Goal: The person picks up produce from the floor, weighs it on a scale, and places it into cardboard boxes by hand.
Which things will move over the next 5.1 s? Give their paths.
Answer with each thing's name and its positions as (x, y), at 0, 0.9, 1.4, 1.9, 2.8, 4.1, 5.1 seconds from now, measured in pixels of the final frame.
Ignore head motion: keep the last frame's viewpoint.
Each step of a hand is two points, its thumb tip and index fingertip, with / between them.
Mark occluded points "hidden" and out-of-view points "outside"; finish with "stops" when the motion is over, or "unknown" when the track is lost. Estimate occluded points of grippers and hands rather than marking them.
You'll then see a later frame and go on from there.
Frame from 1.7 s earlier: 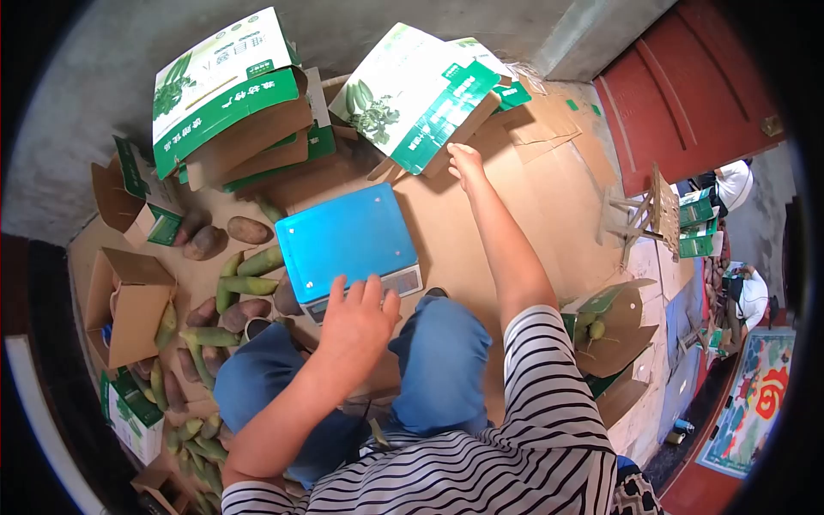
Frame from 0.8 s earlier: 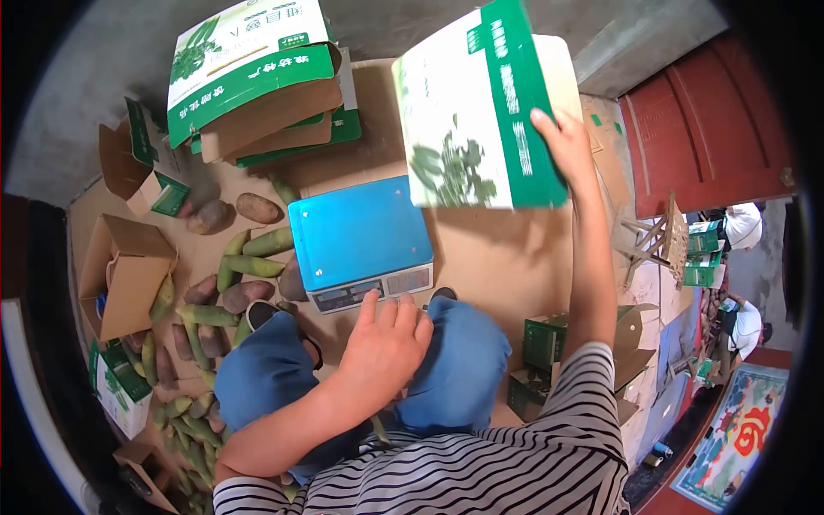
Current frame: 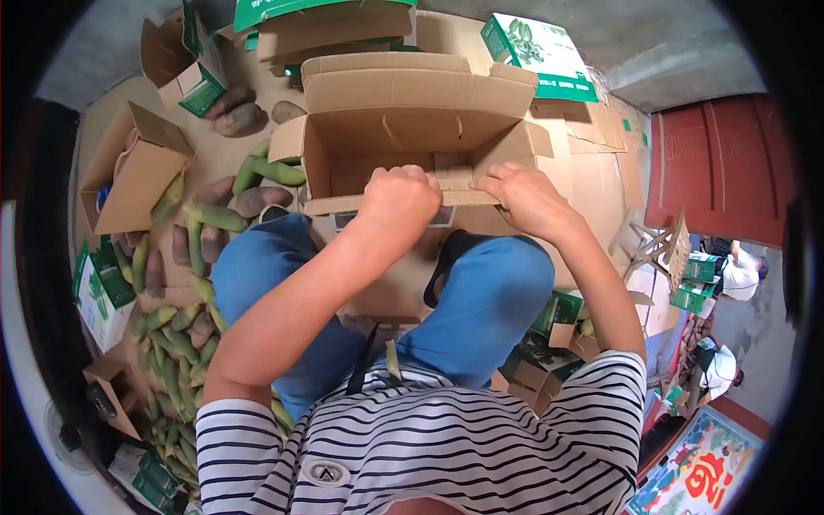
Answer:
green and white cardboard box: (412, 142) (418, 154) (416, 138) (416, 138) (417, 156) (427, 154) (439, 146)
left hand: (410, 200)/(416, 192) (398, 211)/(401, 188) (394, 191)/(400, 184) (393, 195)/(402, 188) (411, 214)/(412, 171) (416, 211)/(431, 166) (409, 203)/(416, 169)
right hand: (501, 202)/(484, 186) (452, 222)/(452, 182) (450, 199)/(452, 188) (443, 133)/(450, 89) (476, 135)/(481, 118) (453, 210)/(453, 184) (449, 204)/(452, 179)

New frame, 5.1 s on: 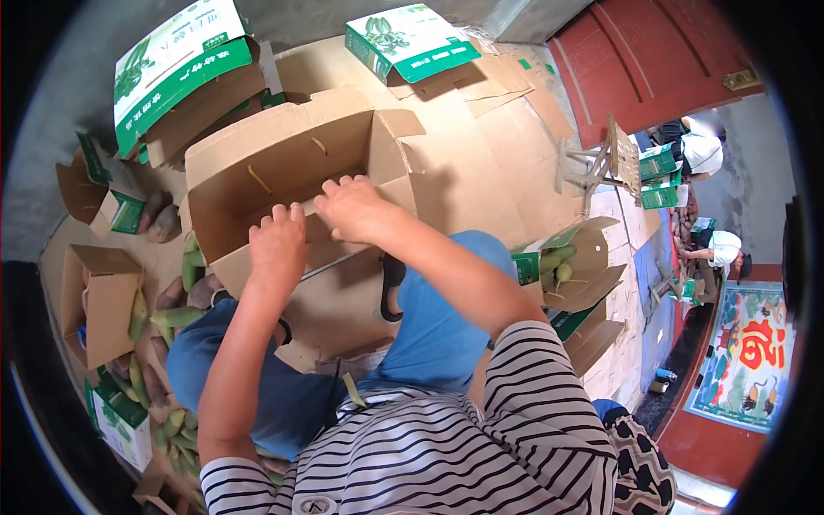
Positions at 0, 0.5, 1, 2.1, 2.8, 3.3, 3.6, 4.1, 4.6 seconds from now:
green and white cardboard box: (299, 187) (299, 188) (299, 191) (293, 191) (294, 199) (296, 197) (304, 196) (300, 212) (303, 217)
left hand: (302, 247)/(292, 215) (303, 246)/(290, 227) (305, 247)/(295, 224) (305, 247)/(287, 231) (311, 258)/(295, 244) (311, 257)/(299, 246) (306, 259)/(296, 251) (318, 274)/(317, 263) (326, 290)/(322, 271)
right hand: (337, 231)/(330, 207) (330, 226)/(325, 216) (331, 226)/(323, 213) (334, 235)/(335, 212) (324, 193)/(340, 192) (330, 177)/(342, 176) (346, 190)/(358, 184) (352, 239)/(363, 231) (350, 210)/(355, 205)

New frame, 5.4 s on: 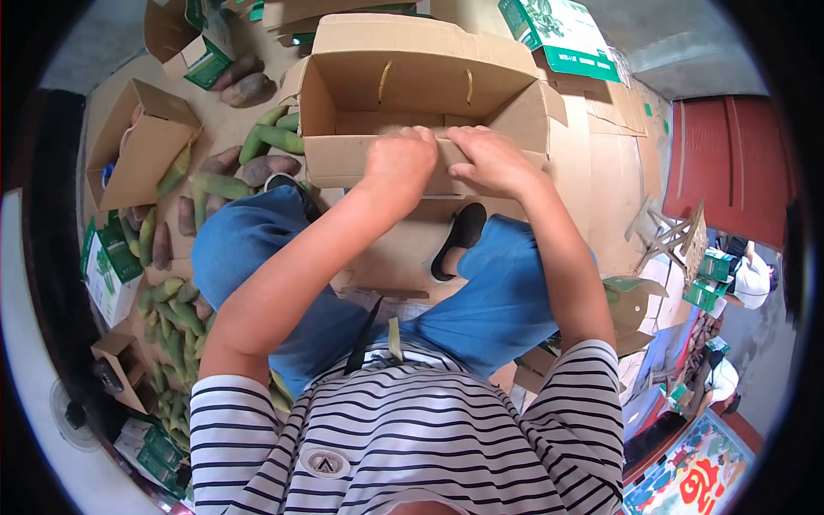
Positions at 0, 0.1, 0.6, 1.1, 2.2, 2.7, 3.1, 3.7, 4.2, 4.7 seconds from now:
green and white cardboard box: (425, 109) (426, 106) (406, 97) (388, 107) (393, 112) (401, 94) (415, 88) (409, 83) (392, 113) (380, 111)
green radish: hidden hidden hidden hidden hidden (227, 135) (380, 72) (405, 120) stops
left hand: (417, 167)/(414, 151) (423, 171)/(421, 154) (435, 262)/(441, 213) (287, 326)/(276, 320) (215, 351)/(227, 349) (209, 219)/(196, 178) (335, 89)/(342, 77) (367, 107)/(370, 85) (273, 340)/(267, 334) (254, 349)/(238, 349)
right hand: (455, 168)/(449, 137) (453, 161)/(445, 138) (444, 156)/(437, 138) (437, 161)/(424, 139) (436, 157)/(430, 135) (436, 155)/(427, 136) (439, 147)/(432, 128) (441, 151)/(432, 132) stops

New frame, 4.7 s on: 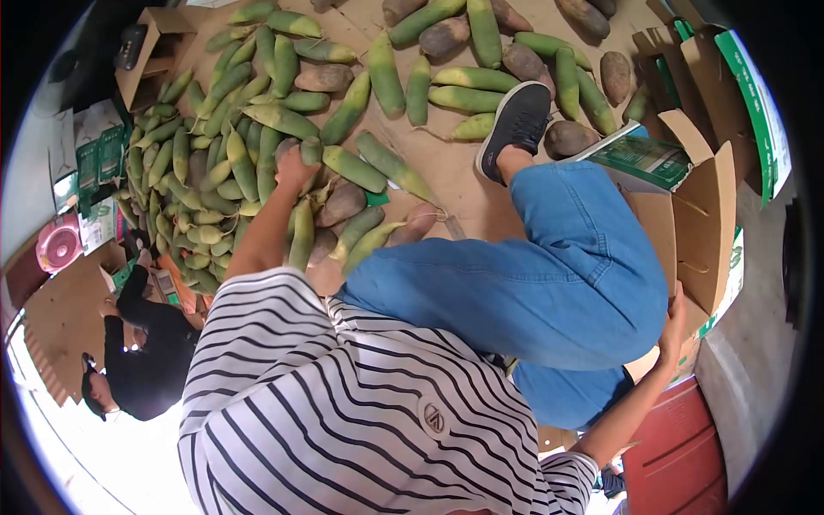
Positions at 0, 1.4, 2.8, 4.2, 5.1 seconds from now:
green and white cardboard box: (669, 219) (679, 250) (690, 260) (692, 282) (691, 268)
green and white cardboard box: hidden hidden (671, 501) (632, 380) (640, 417)
long green radish: (395, 167) (395, 167) (744, 160) (662, 272) (662, 272)
left hand: (315, 165)/(297, 148) (439, 128)/(431, 114) unknown
right hand: (659, 292)/(666, 278) (656, 294)/(668, 279) (657, 292)/(667, 283) (616, 385)/(612, 373) (660, 433)/(660, 430)

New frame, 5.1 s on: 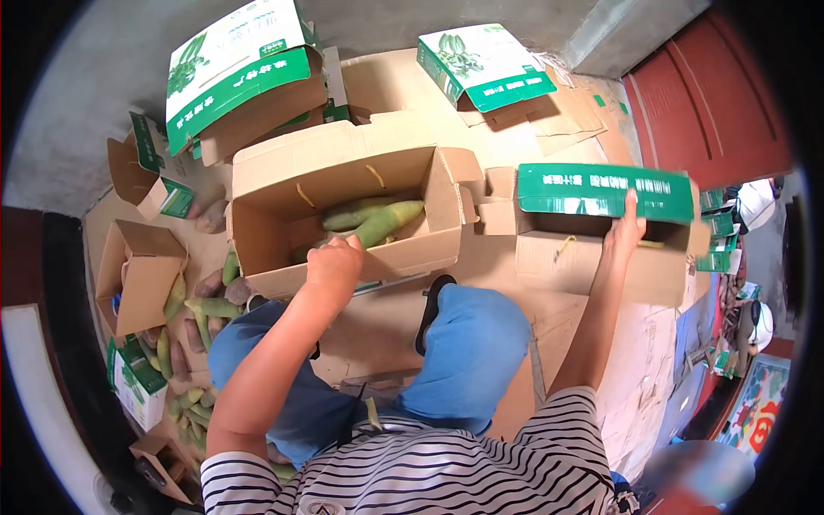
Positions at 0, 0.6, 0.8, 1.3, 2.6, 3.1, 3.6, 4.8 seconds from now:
green and white cardboard box: (350, 209) (345, 204) (344, 207) (344, 207) (351, 212) (348, 225) (364, 222) (331, 220)
green and white cardboard box: (603, 225) (439, 45) (412, 76) stops
green and white cardboard box: hidden hidden hidden hidden hidden hidden (616, 348) (372, 37)
left hand: (346, 273)/(342, 249) (341, 270)/(344, 254) (343, 268)/(345, 253) (359, 261)/(354, 245) (329, 291)/(325, 260) (339, 286)/(332, 257) (343, 281)/(335, 254) (340, 274)/(339, 251)
right hand: (630, 190)/(631, 185) (493, 65)/(489, 68) (427, 89)/(415, 86) (323, 267)/(334, 254) (352, 255)/(349, 254) (614, 287)/(632, 266) (608, 336)/(617, 341) (338, 258)/(345, 235)

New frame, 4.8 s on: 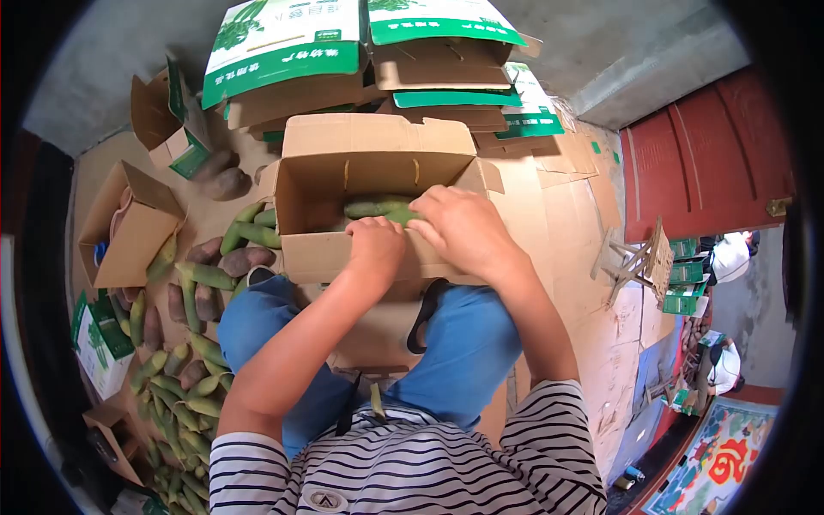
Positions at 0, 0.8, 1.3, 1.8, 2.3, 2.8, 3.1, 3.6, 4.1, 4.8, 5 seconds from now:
green and white cardboard box: (380, 200) (346, 205) (347, 212) (346, 208) (362, 191) (372, 191) (376, 190) (352, 213) (353, 200) (386, 200) (380, 194)
pale green radish: hidden (204, 409) (204, 409) (202, 389) (202, 391) (230, 232) (364, 208) (363, 210) (363, 210) (363, 210) hidden
green radish: hidden hidden (284, 399) (284, 399) (284, 399) (284, 399) (284, 399) (284, 399) (299, 383) (264, 214) (404, 195)
left hand: (378, 250)/(381, 229) (337, 300)/(326, 271) (274, 391)/(264, 385) (206, 397)/(189, 407) (221, 408)/(206, 410) (214, 269)/(178, 246) (318, 208)/(302, 172) (272, 420)/(257, 406) (310, 408)/(291, 393) (270, 261)/(240, 211) (373, 217)/(371, 171)
right hand: (415, 224)/(420, 207) (388, 249)/(383, 215) (386, 251)/(383, 230) (386, 248)/(384, 231) (384, 251)/(386, 233) (388, 251)/(390, 232) (388, 253)/(389, 236) (386, 251)/(386, 228) (383, 253)/(384, 234) (388, 248)/(393, 232) (388, 250)/(392, 234)

